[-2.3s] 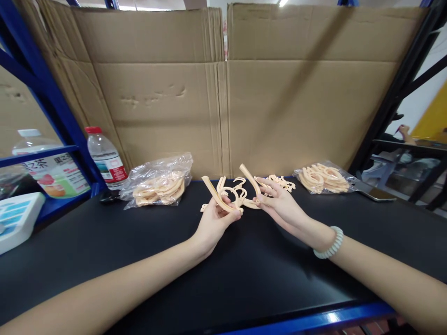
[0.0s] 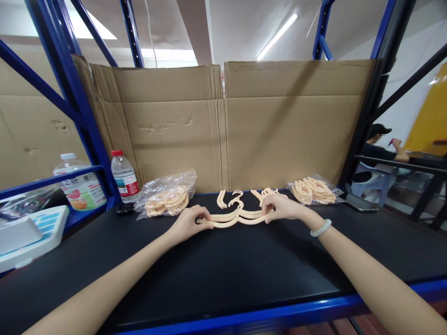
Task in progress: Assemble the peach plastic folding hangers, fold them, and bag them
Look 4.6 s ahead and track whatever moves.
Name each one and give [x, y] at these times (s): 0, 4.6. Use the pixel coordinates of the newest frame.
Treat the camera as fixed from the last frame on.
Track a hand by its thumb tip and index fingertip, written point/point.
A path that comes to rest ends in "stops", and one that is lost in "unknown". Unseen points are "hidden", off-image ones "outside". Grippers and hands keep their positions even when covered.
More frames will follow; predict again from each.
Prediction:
right hand: [266, 222]/[266, 218] [256, 193]/[250, 194]

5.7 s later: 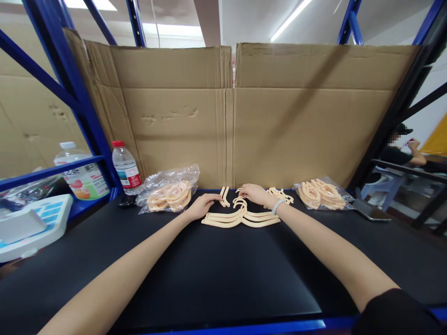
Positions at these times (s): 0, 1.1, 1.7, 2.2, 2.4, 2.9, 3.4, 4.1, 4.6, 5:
peach hanger arm: [226, 196] [209, 191] [232, 215] [221, 216] [219, 220] [220, 225] [223, 226] [222, 217] stops
peach hanger hook: [240, 192] [248, 181] [249, 218] [249, 209] [249, 209] [246, 213] [248, 211] [249, 210] [239, 208] [239, 208]
left hand: [213, 202]/[223, 201] [210, 192]/[211, 191] [238, 225]/[230, 216] [235, 223]/[229, 222] [235, 223]/[228, 224] [237, 227]/[236, 230] [239, 229]/[240, 230] [241, 226]/[237, 219] stops
right hand: [243, 196]/[239, 198] [249, 181]/[247, 184] [252, 212]/[247, 211] [245, 224]/[253, 217] [245, 224]/[250, 213] [244, 222]/[245, 223] [243, 220]/[250, 225] [241, 220]/[248, 225] [258, 204]/[253, 206] [264, 204]/[261, 207]

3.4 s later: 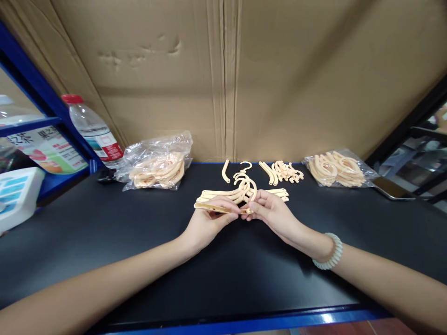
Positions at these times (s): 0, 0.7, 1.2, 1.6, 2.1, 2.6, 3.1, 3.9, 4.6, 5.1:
peach hanger arm: [219, 209] [218, 198] stops
peach hanger hook: [251, 191] [253, 189] [240, 187] [241, 187] [242, 188] [242, 189] [240, 191] [236, 200] [238, 198] [244, 201]
peach hanger arm: [267, 171] [267, 171] [267, 171] [267, 171] [273, 171] [260, 176] [266, 172] [259, 192] [259, 193] [255, 190]
left hand: [240, 213]/[242, 214] [243, 209]/[238, 200] [244, 211]/[234, 200] [246, 212]/[235, 200] [247, 212]/[236, 201] [246, 212]/[236, 201] [246, 214]/[236, 202] [245, 217]/[236, 205] stops
right hand: [245, 203]/[253, 207] [243, 203]/[251, 207] [265, 181]/[258, 184] [269, 180]/[265, 183] [268, 177]/[264, 182] [276, 173]/[267, 175] [256, 200]/[253, 186] [247, 213]/[246, 206] stops

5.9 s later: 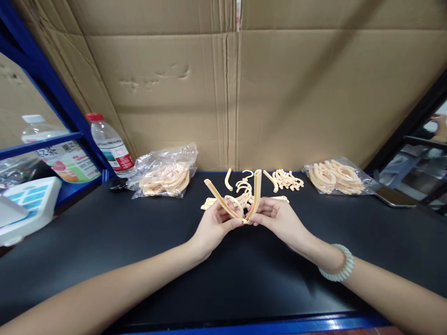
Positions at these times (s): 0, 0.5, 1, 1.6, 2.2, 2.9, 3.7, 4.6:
peach hanger arm: [222, 202] [220, 202] [212, 196] [226, 211] [231, 218] [233, 212] stops
peach hanger hook: [236, 203] [239, 196] [235, 186] [250, 193] [246, 192] stops
peach hanger arm: [257, 196] [256, 195] [261, 208] [268, 218] [268, 215] [268, 211] [267, 212] [273, 212]
left hand: [247, 222]/[233, 211] [246, 220]/[232, 212] [231, 201]/[223, 199] [219, 208]/[216, 205] [222, 220]/[222, 217] [222, 211]/[223, 211] [222, 210]/[223, 212] [219, 200]/[223, 195]
right hand: [248, 219]/[249, 214] [245, 219]/[254, 218] [272, 208]/[275, 206] [283, 215]/[284, 215] [282, 215]/[283, 214] [282, 211]/[285, 211] [275, 209]/[286, 206] [281, 186]/[272, 186]

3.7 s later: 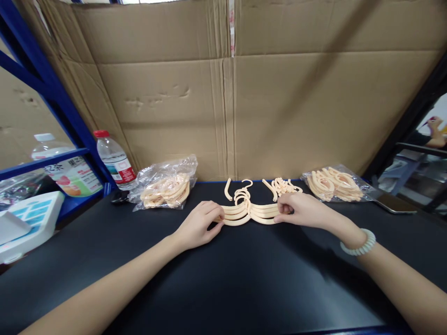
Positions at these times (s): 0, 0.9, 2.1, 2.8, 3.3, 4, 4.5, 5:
peach hanger arm: [227, 190] [227, 190] [224, 180] [227, 220] [223, 218] [225, 226] [228, 231] [227, 230]
peach hanger hook: [247, 183] [247, 183] [260, 177] [253, 218] [260, 206] [255, 205] [258, 207] [259, 208]
left hand: [222, 221]/[224, 223] [219, 211]/[223, 205] [229, 179]/[227, 178] [234, 222]/[230, 217] [235, 221]/[226, 220] [237, 227]/[229, 229] [240, 231]/[232, 236] [242, 231]/[233, 233]
right hand: [275, 219]/[286, 216] [280, 195]/[271, 195] [264, 173]/[260, 175] [251, 221]/[246, 216] [253, 221]/[252, 217] [252, 218]/[254, 223] [252, 220]/[259, 224] [253, 221]/[260, 226]

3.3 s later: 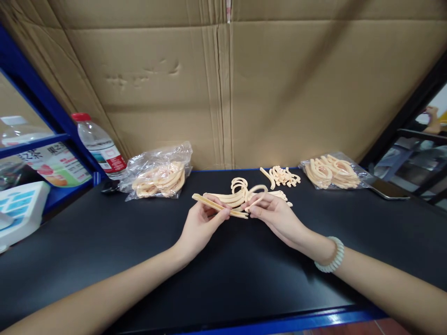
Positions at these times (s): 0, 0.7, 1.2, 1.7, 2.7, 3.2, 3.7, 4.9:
peach hanger arm: [219, 207] [221, 214] [223, 219] [223, 218] [219, 203] [218, 203] [217, 202] [214, 202]
peach hanger hook: [257, 194] [252, 193] [255, 195] [256, 196] [244, 198] [241, 195] [242, 195] [225, 197]
peach hanger arm: [269, 177] [269, 177] [269, 177] [269, 177] [269, 177] [269, 177] [270, 176] [246, 188]
left hand: [231, 210]/[222, 208] [233, 215]/[225, 217] [236, 220]/[228, 224] [238, 219]/[229, 222] [245, 222]/[237, 216] [244, 218]/[234, 213] stops
right hand: [249, 209]/[249, 205] [248, 206]/[250, 210] [248, 208]/[256, 212] [250, 209]/[256, 214] [251, 202]/[249, 210] [274, 184]/[267, 189] [275, 182]/[268, 188] [267, 186]/[258, 185]

